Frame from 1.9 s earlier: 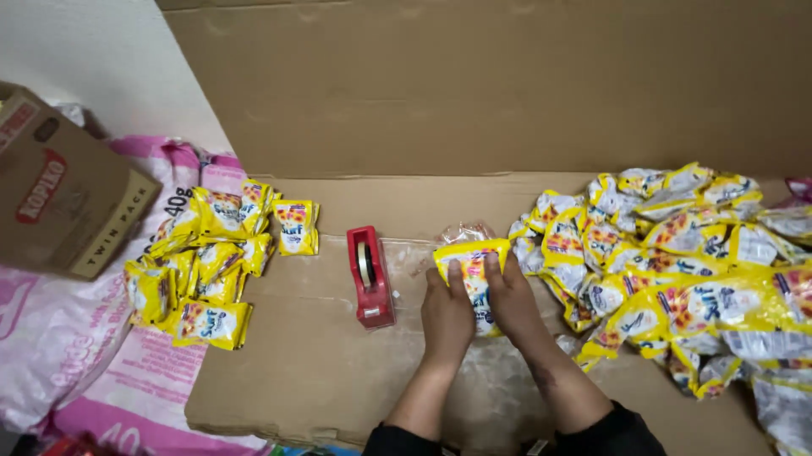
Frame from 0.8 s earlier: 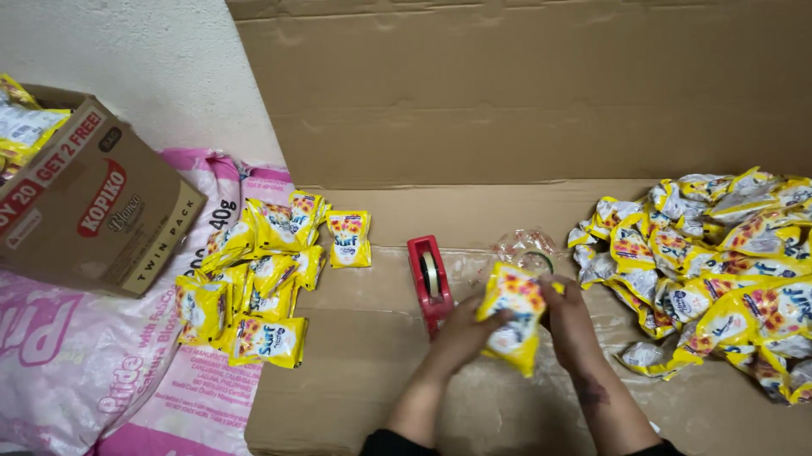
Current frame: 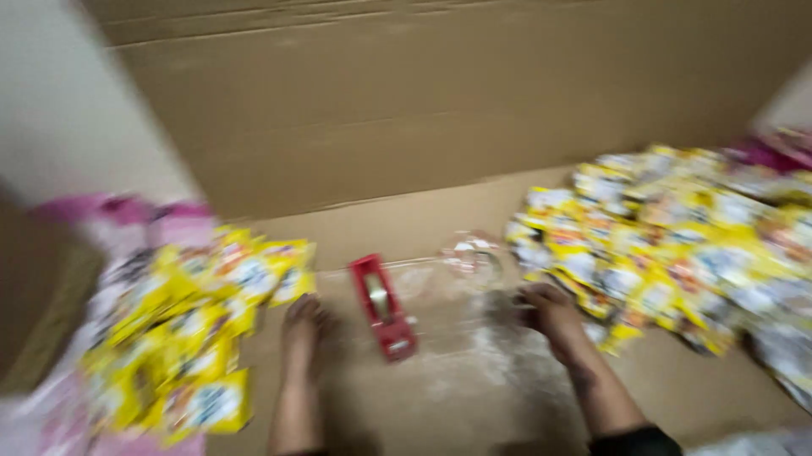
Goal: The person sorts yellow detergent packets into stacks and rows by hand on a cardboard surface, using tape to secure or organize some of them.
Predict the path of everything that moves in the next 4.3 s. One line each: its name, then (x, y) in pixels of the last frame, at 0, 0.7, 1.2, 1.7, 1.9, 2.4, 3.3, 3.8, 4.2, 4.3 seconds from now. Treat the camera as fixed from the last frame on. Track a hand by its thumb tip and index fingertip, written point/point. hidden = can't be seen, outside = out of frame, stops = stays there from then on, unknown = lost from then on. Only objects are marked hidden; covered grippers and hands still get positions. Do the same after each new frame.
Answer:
strip of yellow Surf packets: (710, 266) (764, 244) (759, 250) (694, 247) (612, 249) (538, 329) (531, 311) (540, 313) (547, 307) (547, 307)
left hand: (312, 302)/(314, 295) (551, 317)/(545, 300) (573, 307)/(580, 305) (481, 277)/(490, 281) (479, 266)/(488, 266) (532, 294)/(532, 289) (515, 263)/(515, 258) (522, 276)/(515, 263) (517, 282)/(513, 282) (512, 270)/(505, 267)
right hand: (530, 291)/(521, 292) (675, 262)/(723, 265) (737, 250)/(748, 255) (698, 236)/(703, 222) (604, 246)/(602, 231) (523, 318)/(512, 309) (544, 279)/(525, 269) (550, 263)/(539, 256) (565, 245)/(564, 251) (569, 245)/(572, 247)

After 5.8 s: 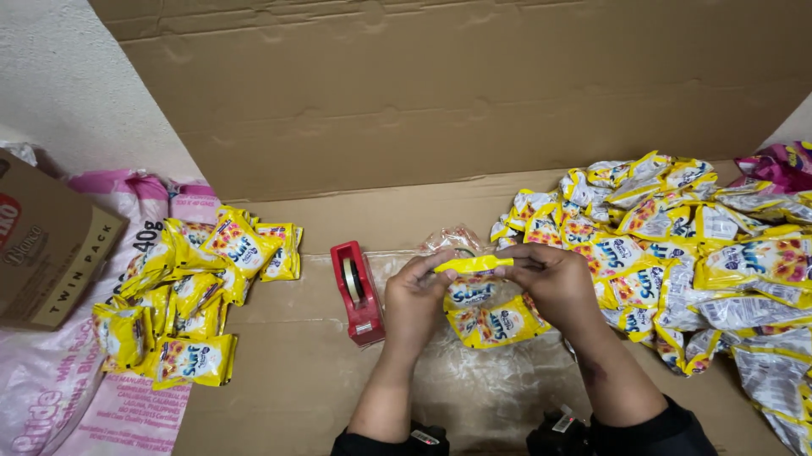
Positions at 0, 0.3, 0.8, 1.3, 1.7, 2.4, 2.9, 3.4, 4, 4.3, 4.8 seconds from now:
strip of yellow Surf packets: (482, 301) (488, 301) (475, 293) (444, 208) (479, 199) (490, 278) (489, 302) (444, 289) (461, 288) (488, 288) (477, 311)
left hand: (453, 272)/(452, 254) (451, 268)/(453, 257) (435, 251)/(436, 245) (455, 254)/(433, 194) (501, 276)/(503, 254) (476, 310)/(481, 289) (467, 301)/(491, 269) (431, 255)/(440, 247) (441, 252)/(448, 246) (450, 291)/(449, 233) (468, 301)/(469, 257)
right hand: (501, 272)/(500, 257) (511, 264)/(510, 255) (476, 320)/(460, 272) (437, 225)/(444, 167) (455, 196)/(471, 151) (498, 233)/(488, 226) (498, 240)/(480, 257) (477, 293)/(471, 297) (482, 294)/(478, 265) (502, 272)/(485, 271) (498, 272)/(476, 280)

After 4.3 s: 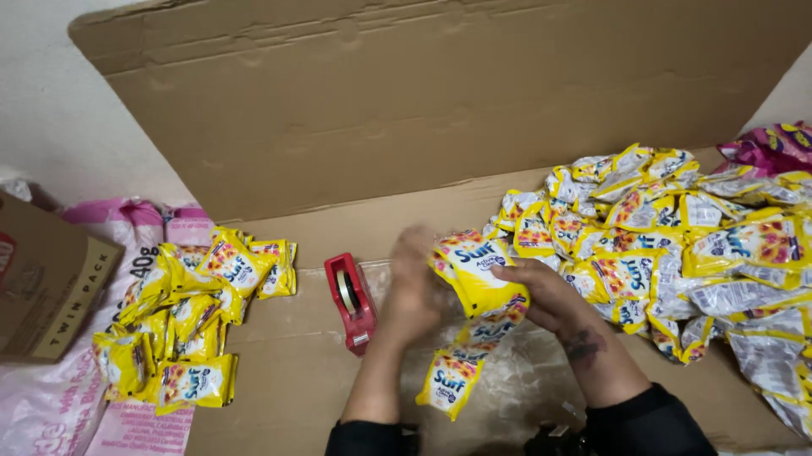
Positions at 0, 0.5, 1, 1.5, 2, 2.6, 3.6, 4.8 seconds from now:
strip of yellow Surf packets: (480, 286) (469, 310) (433, 278) (451, 284) (479, 301) (430, 268) (423, 256) (468, 252)
left hand: (442, 292)/(436, 235) (460, 301)/(458, 257) (405, 253)/(410, 243) (435, 256)/(444, 245) (453, 315)/(473, 262) (410, 259)/(416, 249) (398, 224)/(379, 211) (420, 249)/(428, 232)
right hand: (493, 270)/(476, 270) (488, 270)/(467, 279) (472, 288)/(460, 285) (466, 302)/(459, 257) (477, 262)/(462, 276) (473, 284)/(462, 277) (472, 302)/(464, 282) (489, 236)/(456, 241)

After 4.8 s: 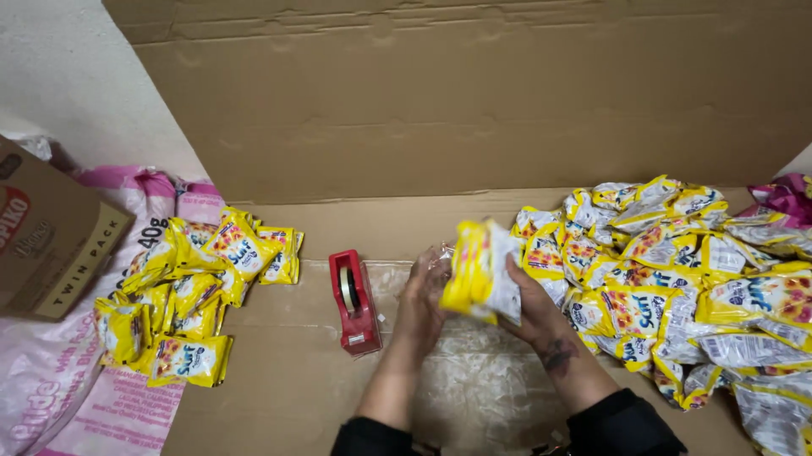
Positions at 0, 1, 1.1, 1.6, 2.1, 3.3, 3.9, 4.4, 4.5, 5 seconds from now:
strip of yellow Surf packets: (482, 271) (495, 294) (494, 291) (479, 292) (453, 332) (397, 366) (391, 361) (373, 359) (372, 359) (377, 367)
left hand: (435, 262)/(445, 246) (452, 319)/(442, 273) (442, 304)/(429, 259) (486, 298)/(455, 252) (441, 312)/(434, 296) (355, 332)/(359, 333) (374, 330)/(374, 333) (372, 363)/(371, 362) (372, 365)/(369, 367) (342, 351)/(362, 357)
right hand: (506, 258)/(472, 258) (526, 280)/(500, 278) (525, 279)/(499, 274) (509, 272)/(465, 275) (492, 294)/(457, 295) (409, 348)/(398, 354) (395, 344)/(384, 350) (383, 346)/(374, 349) (383, 348)/(374, 350) (387, 353)/(377, 356)

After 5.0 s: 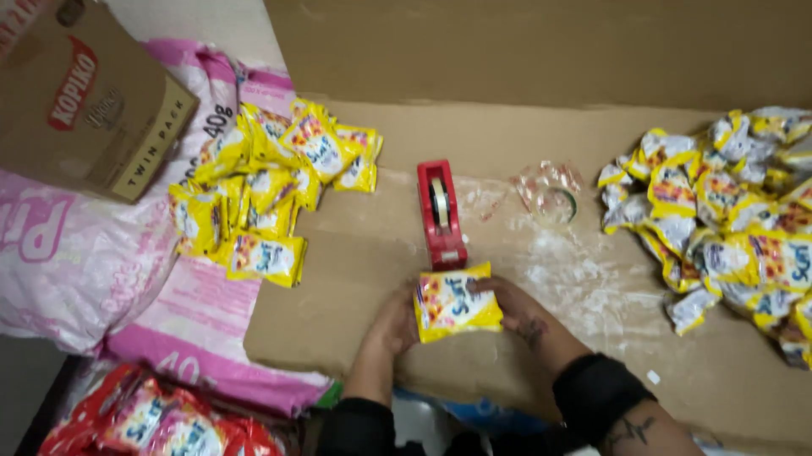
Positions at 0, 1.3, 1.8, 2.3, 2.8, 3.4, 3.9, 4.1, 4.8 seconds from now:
left hand: (420, 282)/(439, 290) (440, 303)/(428, 309) (449, 307)/(425, 310) (450, 288)/(454, 286) (417, 283)/(422, 279) (455, 307)/(448, 283) (464, 308)/(460, 288) (457, 310)/(452, 284) (455, 306)/(448, 279)
right hand: (470, 290)/(454, 291) (489, 313)/(484, 300) (488, 269)/(465, 278) (473, 304)/(458, 290) (480, 325)/(474, 282) (490, 284)/(472, 276) (481, 310)/(468, 284) (484, 322)/(468, 289) (488, 300)/(481, 268)

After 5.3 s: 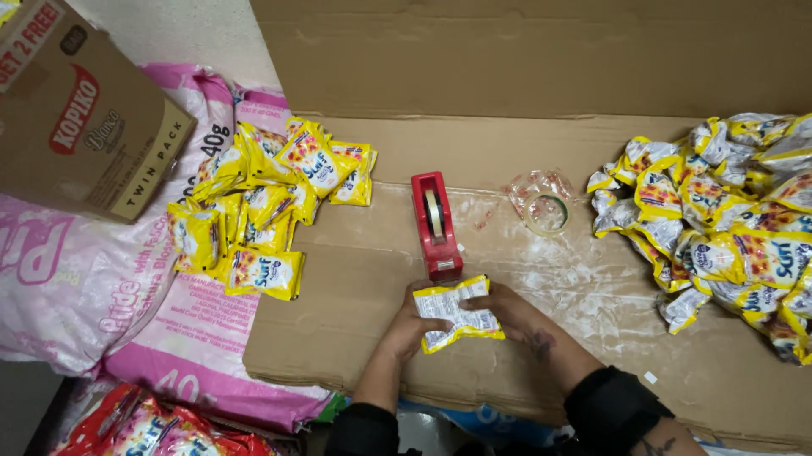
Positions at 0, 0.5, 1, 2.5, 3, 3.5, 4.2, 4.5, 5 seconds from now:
strip of yellow Surf packets: (457, 313) (463, 322) (467, 326) (667, 259) (638, 241) (579, 240) (190, 179) (221, 152) hidden
left hand: (448, 328)/(433, 282) (445, 272)/(450, 274) (442, 283)/(442, 279) (603, 228)/(600, 207) (599, 220)/(558, 220) (562, 252)/(542, 228) (249, 202)/(257, 193) (358, 202)/(362, 198) (491, 235)/(495, 229)
right hand: (464, 301)/(454, 292) (469, 329)/(456, 299) (476, 333)/(464, 298) (638, 206)/(594, 223) (619, 220)/(605, 211) (578, 219)/(566, 214) (544, 239)/(536, 242) (581, 241)/(575, 249) (678, 260)/(694, 224)

